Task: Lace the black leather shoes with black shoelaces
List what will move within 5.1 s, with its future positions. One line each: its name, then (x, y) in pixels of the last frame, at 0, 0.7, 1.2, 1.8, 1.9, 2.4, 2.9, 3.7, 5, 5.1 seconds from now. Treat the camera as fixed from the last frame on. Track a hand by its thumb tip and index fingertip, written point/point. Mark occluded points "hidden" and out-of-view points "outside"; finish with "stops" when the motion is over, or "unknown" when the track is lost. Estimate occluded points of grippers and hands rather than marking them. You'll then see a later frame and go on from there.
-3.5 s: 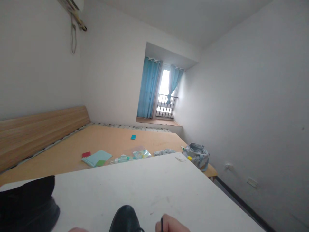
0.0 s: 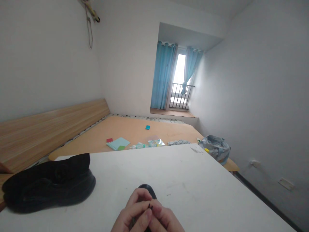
black leather shoe: hidden (149, 216) (145, 222) (149, 225) (149, 227) (146, 225) (151, 221) (146, 228) stops
black shoelace: hidden (162, 218) (153, 212) (155, 193) (155, 199) (147, 214) (151, 226) (147, 220) (154, 211) (158, 213)

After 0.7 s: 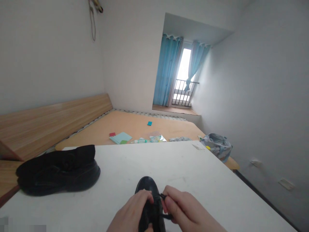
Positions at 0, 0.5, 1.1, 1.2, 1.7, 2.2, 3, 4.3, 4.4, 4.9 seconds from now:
black leather shoe: (151, 205) (147, 210) (151, 212) (151, 214) (149, 212) (153, 210) (149, 214) (148, 214) (150, 214) (155, 225)
black shoelace: (164, 206) (158, 199) (159, 183) (159, 189) (150, 202) (153, 213) (150, 207) (157, 200) (161, 202) (155, 184)
left hand: (145, 224)/(154, 208) (151, 216)/(154, 204) (152, 212)/(157, 209) (150, 205)/(152, 213) (114, 177)/(116, 178) (151, 218)/(157, 223) (136, 190)/(134, 202) (139, 197)/(147, 199) (144, 202)/(153, 202) (151, 195)/(154, 204)
right hand: (161, 200)/(165, 214) (151, 183)/(155, 205) (157, 160)/(157, 172) (161, 158)/(162, 168) (173, 194)/(175, 208) (164, 218)/(166, 228) (179, 184)/(176, 204) (165, 194)/(163, 204) (169, 192)/(166, 204) (165, 165)/(163, 168)

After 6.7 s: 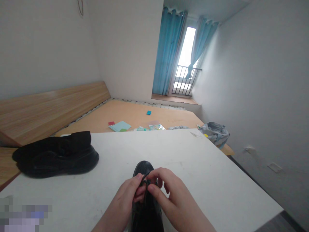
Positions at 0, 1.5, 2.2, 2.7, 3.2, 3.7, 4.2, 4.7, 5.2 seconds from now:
black shoelace: (146, 182) (157, 186) (144, 184) (153, 182) (148, 194) stops
left hand: (146, 175)/(142, 193) (156, 178)/(163, 184) (150, 184)/(155, 201) (146, 186)/(151, 200) (129, 183)/(121, 213) (120, 183)/(109, 217) (121, 187)/(118, 170) (141, 199)/(136, 209) (133, 193)/(131, 209)
right hand: (152, 187)/(149, 186) (169, 179)/(171, 194) (148, 185)/(154, 195) (170, 168)/(167, 178) (175, 174)/(173, 188) (187, 168)/(185, 180) (175, 179)/(170, 173) (162, 194)/(161, 199) (171, 206)/(164, 214)

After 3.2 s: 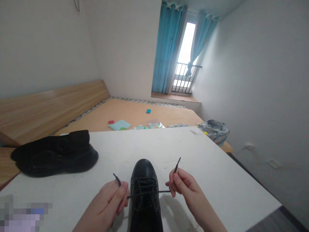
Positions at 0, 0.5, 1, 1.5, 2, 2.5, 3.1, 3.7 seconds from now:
left hand: (127, 182)/(119, 210) (118, 181)/(107, 214) (119, 185)/(116, 168) (139, 196)/(134, 207) (131, 191)/(130, 207) (140, 201)/(145, 209) (145, 198)/(149, 205) (146, 192)/(143, 199)
right hand: (172, 172)/(171, 185) (185, 165)/(183, 177) (173, 176)/(169, 171) (160, 192)/(159, 196) (169, 203)/(162, 211) (157, 181)/(153, 187) (144, 203)/(152, 206) (156, 191)/(156, 196)

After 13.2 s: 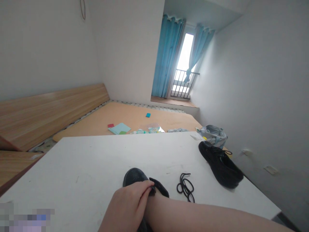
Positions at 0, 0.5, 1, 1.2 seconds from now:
black leather shoe: (144, 190) (143, 190) (147, 200) (150, 202)

